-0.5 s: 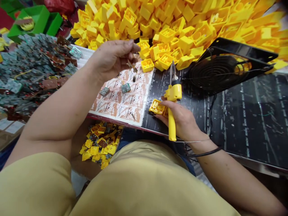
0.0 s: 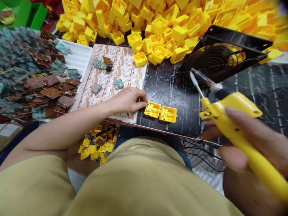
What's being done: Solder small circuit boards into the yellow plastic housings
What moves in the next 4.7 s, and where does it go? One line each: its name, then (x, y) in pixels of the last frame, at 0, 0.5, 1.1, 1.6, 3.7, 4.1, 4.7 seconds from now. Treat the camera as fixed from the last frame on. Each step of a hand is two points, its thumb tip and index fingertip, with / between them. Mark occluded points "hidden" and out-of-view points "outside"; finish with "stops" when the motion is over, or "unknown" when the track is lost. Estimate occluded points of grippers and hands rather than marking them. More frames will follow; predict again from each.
yellow soldering gun: (179, 114) (202, 141) (195, 141) (205, 137) (196, 133) (203, 131) (214, 126)
left hand: (144, 104)/(145, 104) (143, 110)/(143, 110) (144, 108)/(143, 109) (144, 108)/(143, 109) (145, 105)/(145, 107) (145, 106)/(145, 107) (143, 99)/(143, 98)

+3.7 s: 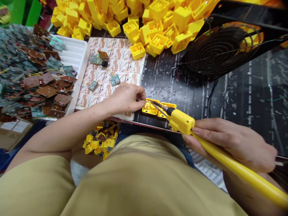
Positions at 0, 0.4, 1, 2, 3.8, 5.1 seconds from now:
yellow soldering gun: (196, 132) (203, 129) (216, 125) (189, 93) (211, 141) (219, 139)
yellow plastic housing: (168, 110) (168, 110) (168, 110) (161, 105) (157, 109) (157, 109)
wired circuit board set: (115, 80) (115, 80) (115, 80) (125, 86) hidden hidden
left hand: (143, 102)/(143, 104) (142, 102)/(143, 104) (140, 95)/(141, 94) (135, 44)/(123, 53) (145, 106)/(144, 110) (147, 107)/(144, 110)

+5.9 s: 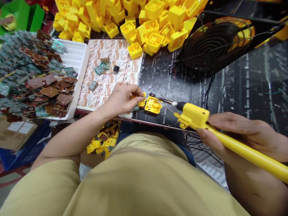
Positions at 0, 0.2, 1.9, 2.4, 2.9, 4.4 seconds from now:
yellow soldering gun: (207, 125) hidden (211, 127) (216, 120) (220, 114) (175, 99)
left hand: (142, 98)/(141, 98) (145, 99)/(145, 100) (145, 101)/(146, 103) (153, 114)/(158, 93) (117, 119)/(121, 101) (133, 110)/(149, 96)

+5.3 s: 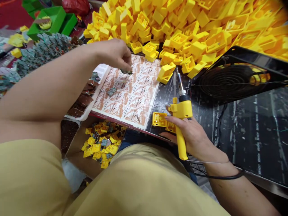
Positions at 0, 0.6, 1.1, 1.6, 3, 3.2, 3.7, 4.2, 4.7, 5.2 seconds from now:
yellow soldering gun: (181, 117) (189, 116) (188, 115) (173, 115) (208, 151) (199, 150) (212, 149) (210, 146) (209, 150) (208, 155)
yellow plastic housing: (160, 119) (165, 120) (167, 120) (156, 120) stops
yellow plastic housing: (172, 125) (178, 127) (179, 126) (166, 127) (172, 126) stops
wired circuit board set: (126, 70) (140, 88) (141, 99) (140, 102) (149, 96) stops
left hand: (131, 67)/(126, 66) (140, 80)/(135, 87) (138, 103)/(134, 106) (126, 107)/(127, 107) (148, 117)/(147, 118) (148, 117)/(147, 118) (147, 116)/(145, 118) (147, 117)/(146, 113) (149, 117)/(147, 119) (148, 119)/(145, 119)
right hand: (163, 131)/(164, 119) (167, 127)/(171, 116) (168, 127)/(172, 115) (159, 130)/(159, 118) (198, 150)/(206, 138) (192, 151)/(199, 154) (199, 151)/(203, 153) (198, 149)/(205, 132) unknown

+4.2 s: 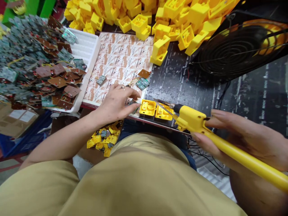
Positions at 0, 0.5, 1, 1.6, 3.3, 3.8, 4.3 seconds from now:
yellow soldering gun: (205, 128) (203, 132) (200, 136) (197, 138) hidden (218, 129) (224, 107)
left hand: (139, 103)/(138, 100) (140, 104)/(139, 105) (139, 105)/(138, 107) (137, 104)/(140, 106) (141, 105)/(141, 110) (142, 106)/(141, 110) (152, 111)/(156, 102)

